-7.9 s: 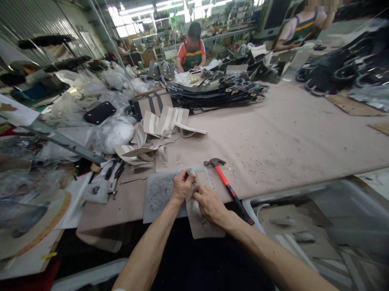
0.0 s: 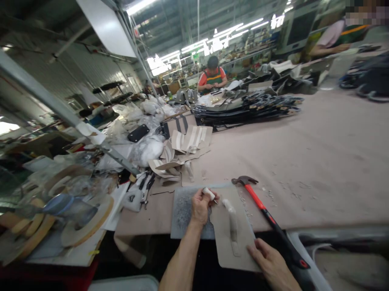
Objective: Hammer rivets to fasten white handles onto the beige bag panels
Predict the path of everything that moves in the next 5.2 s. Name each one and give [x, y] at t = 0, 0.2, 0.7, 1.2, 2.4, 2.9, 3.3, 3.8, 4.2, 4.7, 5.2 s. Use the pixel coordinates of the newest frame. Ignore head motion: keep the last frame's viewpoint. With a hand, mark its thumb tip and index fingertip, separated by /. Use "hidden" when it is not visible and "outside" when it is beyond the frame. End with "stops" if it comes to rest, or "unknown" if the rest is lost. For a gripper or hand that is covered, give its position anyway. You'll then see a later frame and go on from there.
right hand: [245, 244]/[248, 251] [245, 242]/[249, 252] [245, 242]/[249, 252] [246, 242]/[247, 251] [245, 242]/[245, 251] [245, 241]/[243, 249] [245, 240]/[243, 246] stops

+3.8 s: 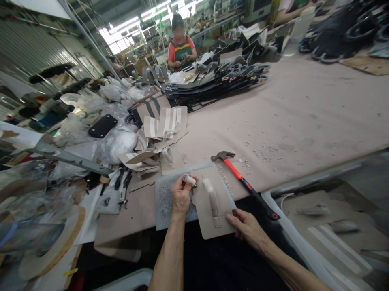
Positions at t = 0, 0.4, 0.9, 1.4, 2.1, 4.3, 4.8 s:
metal punch wrapped in white tape: [190, 180] [190, 180] [190, 180] [190, 180] [190, 180] hidden [78, 196]
left hand: [191, 181]/[190, 176] [192, 181]/[190, 176] [192, 180]/[190, 176] [192, 181]/[190, 176] [192, 180]/[190, 176] [100, 178]/[101, 181] [79, 191]/[80, 192]

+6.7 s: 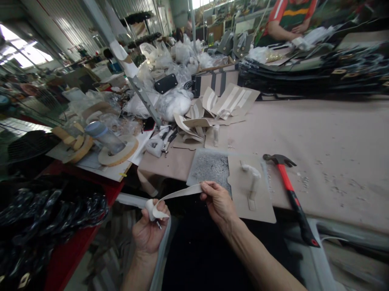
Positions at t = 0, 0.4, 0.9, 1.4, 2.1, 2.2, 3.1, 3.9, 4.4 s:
metal punch wrapped in white tape: [154, 213] [131, 223] [147, 215] [159, 214] [171, 213] [171, 209] [183, 224] [176, 218] [168, 218]
strip of white tape with tan backing: [181, 192] [166, 201] [175, 197] [179, 226] [186, 224] [185, 224] [190, 211] [182, 199] [171, 199]
left hand: [146, 211]/[153, 205] [125, 221]/[131, 217] [143, 210]/[148, 209] [154, 208]/[165, 207] [173, 214]/[174, 205] [172, 210]/[172, 203] [186, 232]/[189, 222] [180, 222]/[181, 218] [173, 221]/[173, 214]
right hand: [202, 184]/[203, 185] [190, 189]/[187, 190] [204, 185]/[200, 181] [174, 209]/[170, 212] [181, 215]/[179, 217] [180, 216]/[179, 219] [187, 206]/[188, 209] [193, 211]/[190, 216] [190, 210]/[182, 200]

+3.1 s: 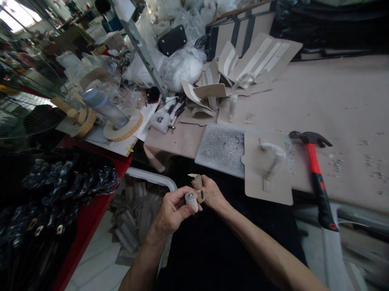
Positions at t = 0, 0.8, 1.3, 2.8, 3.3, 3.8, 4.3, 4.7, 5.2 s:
metal punch wrapped in white tape: [191, 200] [184, 194] [176, 193] [179, 207] [159, 190] [171, 188] [175, 191] [172, 191] [175, 193]
strip of white tape with tan backing: [198, 188] [190, 176] [178, 175] [189, 186] [203, 200] [193, 196] [194, 193] [191, 187] [186, 188]
left hand: [196, 208]/[198, 198] [188, 198]/[189, 194] [181, 197]/[181, 189] [184, 220]/[188, 211] [157, 191]/[165, 186] [180, 187]/[177, 181] [186, 189]/[185, 187] [184, 190]/[183, 189] [187, 193]/[187, 194]
right hand: [195, 182]/[196, 186] [203, 189]/[199, 193] [199, 187]/[190, 177] [197, 176]/[200, 165] [200, 177]/[195, 181] [200, 183]/[193, 181] [198, 186]/[192, 182] [200, 192]/[191, 171] [190, 192]/[187, 200]

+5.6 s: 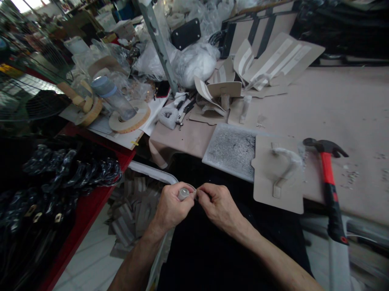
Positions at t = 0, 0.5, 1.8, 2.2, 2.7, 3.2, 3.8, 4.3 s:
metal punch wrapped in white tape: [184, 194] [177, 194] [188, 190] [196, 190] stops
strip of white tape with tan backing: [196, 191] [197, 189] [204, 187] [206, 186] [204, 186] [202, 186] [202, 187] [201, 190]
left hand: [194, 195]/[195, 196] [189, 192]/[187, 191] [192, 198]/[194, 178] [198, 197]/[196, 178] [195, 190]/[194, 181] [198, 192]/[194, 180] [199, 194]/[195, 180] [198, 195]/[198, 183]
right hand: [199, 192]/[196, 202] [208, 188]/[206, 195] [207, 185]/[207, 191] [208, 184]/[206, 190] [206, 187]/[203, 191] [205, 191]/[199, 191] [205, 192]/[198, 193] [203, 194]/[197, 195]

